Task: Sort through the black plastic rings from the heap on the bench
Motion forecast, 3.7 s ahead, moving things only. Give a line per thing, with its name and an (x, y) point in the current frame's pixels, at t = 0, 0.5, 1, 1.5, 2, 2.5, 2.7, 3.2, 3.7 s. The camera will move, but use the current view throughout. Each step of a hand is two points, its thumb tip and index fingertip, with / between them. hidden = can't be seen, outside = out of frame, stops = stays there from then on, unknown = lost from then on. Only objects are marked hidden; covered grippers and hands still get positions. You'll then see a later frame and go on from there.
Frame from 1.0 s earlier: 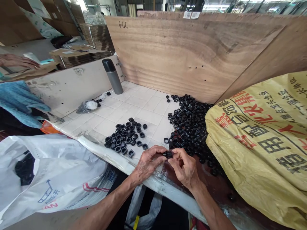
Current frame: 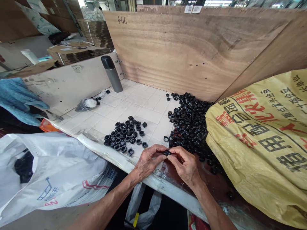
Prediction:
right hand: (171, 156)/(170, 154) (172, 155)/(167, 152) (170, 155)/(167, 152) (172, 156)/(168, 153) (169, 159)/(171, 160) (171, 156)/(169, 156) (171, 156)/(168, 152) (172, 155)/(170, 159) (169, 158)/(167, 152)

